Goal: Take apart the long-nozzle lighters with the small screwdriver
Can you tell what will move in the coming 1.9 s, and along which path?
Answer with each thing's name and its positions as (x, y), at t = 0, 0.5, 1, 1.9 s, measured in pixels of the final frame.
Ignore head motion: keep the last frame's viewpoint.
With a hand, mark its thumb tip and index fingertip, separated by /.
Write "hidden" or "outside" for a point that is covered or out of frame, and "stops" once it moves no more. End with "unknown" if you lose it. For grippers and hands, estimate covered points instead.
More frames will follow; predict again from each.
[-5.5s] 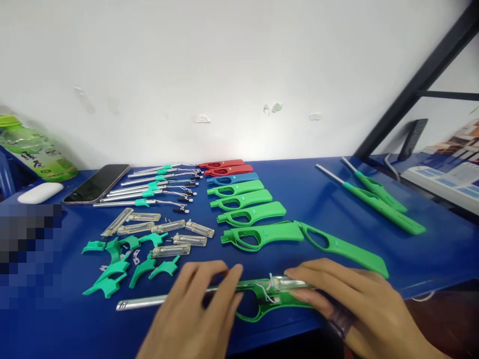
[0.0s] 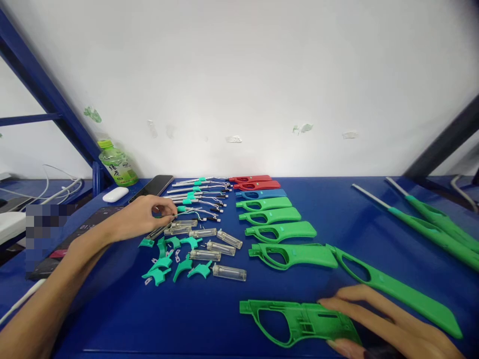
left hand: (179, 217)/(175, 213) (180, 216)/(178, 209) (179, 216)/(178, 209) (177, 205)/(174, 209)

